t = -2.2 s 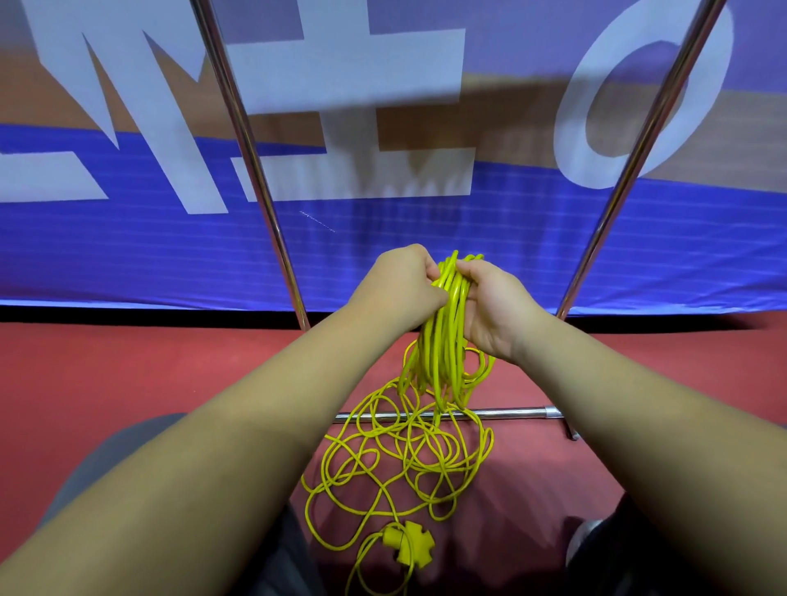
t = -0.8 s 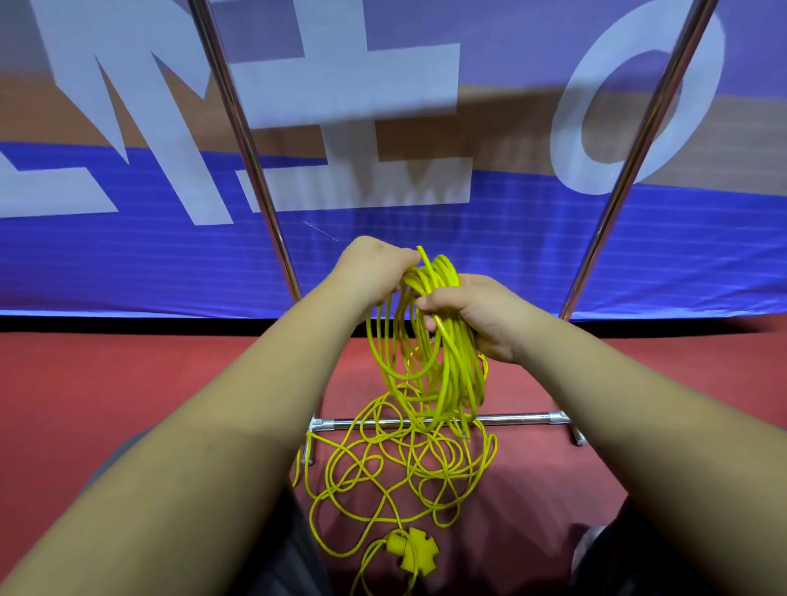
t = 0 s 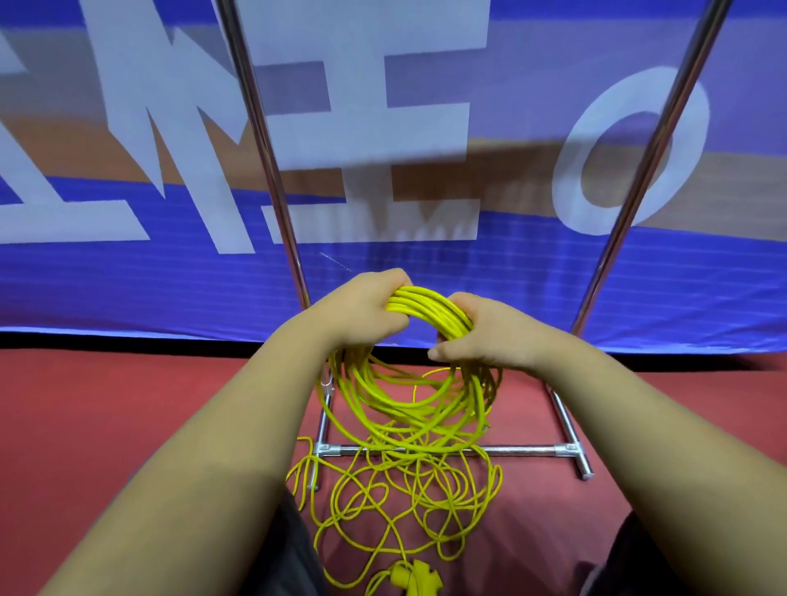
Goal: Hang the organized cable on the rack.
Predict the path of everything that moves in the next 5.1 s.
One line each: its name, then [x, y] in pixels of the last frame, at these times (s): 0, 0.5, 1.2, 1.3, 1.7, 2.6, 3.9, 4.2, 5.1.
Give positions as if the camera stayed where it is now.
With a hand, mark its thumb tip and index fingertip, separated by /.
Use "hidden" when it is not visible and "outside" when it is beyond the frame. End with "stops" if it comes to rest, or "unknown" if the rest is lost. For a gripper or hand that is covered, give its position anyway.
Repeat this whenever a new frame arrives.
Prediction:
coiled yellow cable: [412, 372] [390, 294] outside outside [343, 15] [346, 11] [346, 11] [346, 10] outside
left hand: [395, 318]/[400, 306] [349, 229]/[360, 208] outside outside outside outside outside outside outside
right hand: [432, 355]/[448, 333] [422, 249]/[418, 219] outside outside outside outside outside outside outside

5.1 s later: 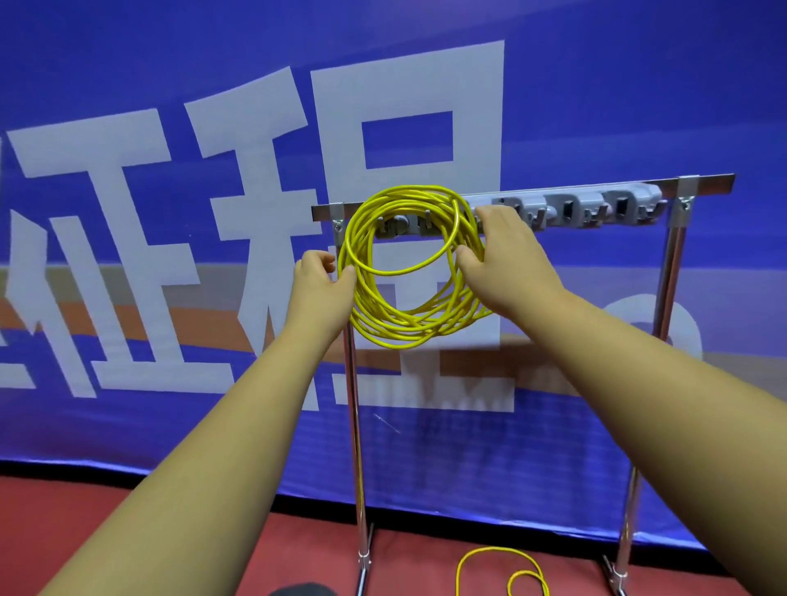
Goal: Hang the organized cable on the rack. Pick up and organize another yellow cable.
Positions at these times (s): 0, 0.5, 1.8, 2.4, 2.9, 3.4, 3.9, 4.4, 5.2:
coiled yellow cable: [414, 267] [430, 353] stops
yellow extension cord with plug and socket: [502, 571] [502, 571] [502, 571] [508, 566] outside outside outside outside outside
left hand: [350, 264]/[336, 256] [402, 463]/[393, 464] outside outside outside/[475, 541] [452, 480]/[460, 473] [459, 456]/[461, 494] [449, 508]/[459, 484] [431, 491]/[428, 503]
right hand: [462, 249]/[471, 237] [490, 432]/[499, 409] outside outside [493, 564]/[501, 570] [473, 490]/[471, 488] [486, 497]/[490, 517] [521, 489]/[505, 482] [530, 459]/[500, 472]

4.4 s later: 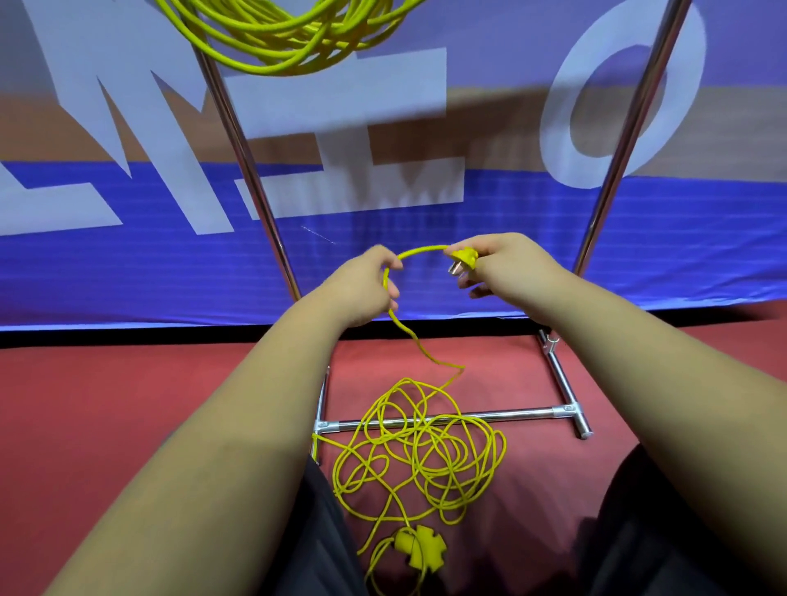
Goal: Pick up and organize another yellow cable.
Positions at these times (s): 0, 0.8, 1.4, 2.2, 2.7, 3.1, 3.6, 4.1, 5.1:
yellow extension cord with plug and socket: [412, 452] [415, 450] [414, 457] [424, 465] [408, 465] stops
left hand: [384, 301]/[395, 276] [365, 289]/[363, 302] [370, 207]/[385, 247] [459, 379]/[449, 381] [366, 263]/[358, 267] [403, 336]/[397, 345] [382, 303]/[376, 302] [344, 268]/[353, 284] [341, 261]/[353, 268]
right hand: [465, 268]/[446, 262] [476, 217]/[437, 241] [430, 301]/[421, 297] [449, 221]/[454, 240] [497, 264]/[492, 270] [480, 242]/[470, 252] [440, 277]/[436, 287] [472, 296]/[470, 283] [492, 322]/[482, 324]

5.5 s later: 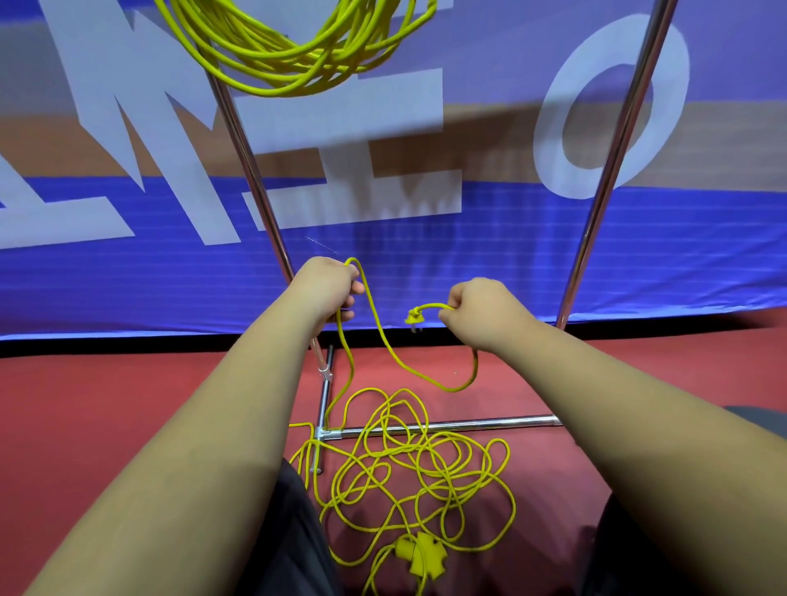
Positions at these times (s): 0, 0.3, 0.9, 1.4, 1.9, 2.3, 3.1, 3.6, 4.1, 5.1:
yellow extension cord with plug and socket: [403, 465] [404, 464] [406, 462] [408, 462] [418, 457] [426, 449] [417, 454] [414, 456] [412, 454] [407, 457]
left hand: [351, 269]/[360, 277] [363, 273]/[369, 280] [408, 282]/[408, 289] [398, 271]/[398, 280] [396, 394]/[405, 394] [358, 419]/[363, 414] [405, 304]/[396, 297] [413, 328]/[409, 321] [357, 314]/[361, 323] [401, 283]/[396, 274]
right hand: [449, 310]/[457, 319] [447, 313]/[458, 316] [441, 281]/[432, 288] [412, 279]/[401, 297] [446, 250]/[437, 262] [476, 237]/[465, 246] [423, 297]/[424, 308] [427, 290]/[436, 290] [455, 291]/[457, 287] [438, 309]/[437, 329]

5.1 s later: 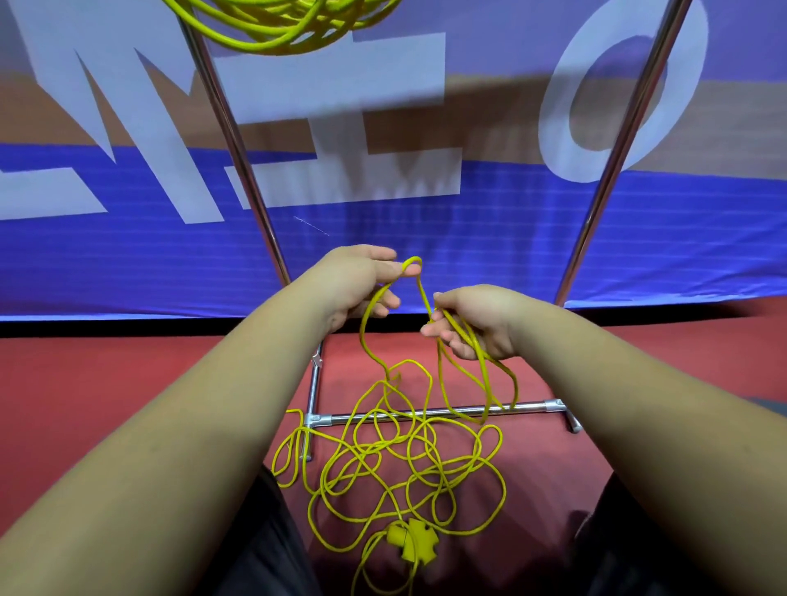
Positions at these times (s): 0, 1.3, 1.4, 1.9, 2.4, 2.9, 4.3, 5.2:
left hand: [399, 269]/[393, 259] [393, 391]/[390, 392] [388, 362]/[371, 358] [404, 366]/[382, 369] [337, 401]/[344, 398] [388, 277]/[388, 294] [384, 285]/[380, 296] [387, 258]/[397, 279]
right hand: [437, 296]/[435, 317] [472, 231]/[464, 243] [475, 228]/[468, 241] [475, 228]/[471, 229] [477, 227]/[467, 228] [429, 279]/[439, 287] [455, 274]/[459, 281] [436, 254]/[431, 274]

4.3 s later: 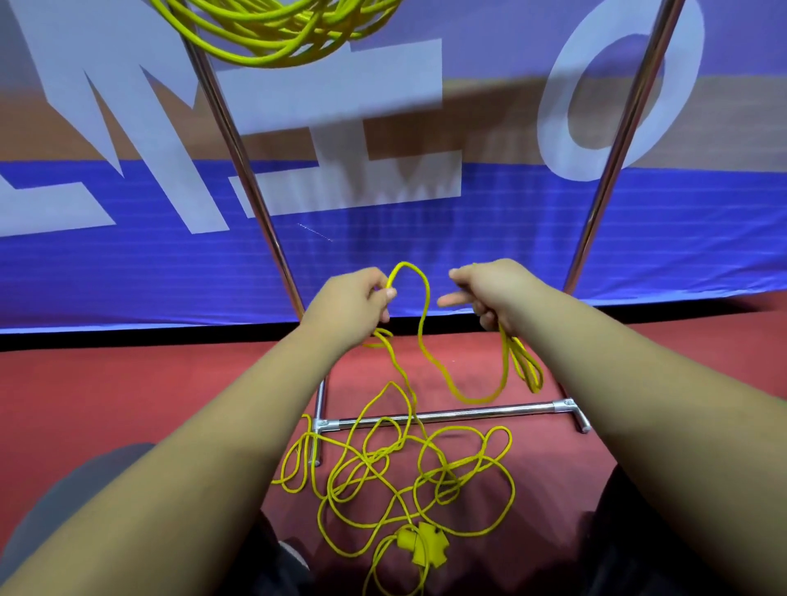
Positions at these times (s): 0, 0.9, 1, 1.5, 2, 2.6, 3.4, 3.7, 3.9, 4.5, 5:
yellow extension cord with plug and socket: [406, 455] [398, 449] [399, 451] [401, 450] [403, 455] [405, 449] [422, 455] [425, 453] [425, 454] [428, 445] [416, 445]
left hand: [387, 289]/[383, 300] [389, 262]/[400, 283] [393, 266]/[403, 285] [404, 282]/[417, 283] [436, 306]/[420, 281] [322, 424]/[310, 420] [469, 349]/[474, 333] [477, 343]/[482, 343] [478, 338]/[467, 353] [385, 405]/[391, 415] [397, 315]/[397, 326]
right hand: [458, 276]/[462, 283] [438, 257]/[434, 277] [438, 255]/[433, 275] [435, 259]/[421, 277] [430, 255]/[430, 271] [503, 215]/[498, 232] [474, 218]/[453, 230] [478, 219]/[462, 234] [471, 228]/[462, 238] [502, 221]/[481, 225] [474, 243]/[465, 259]

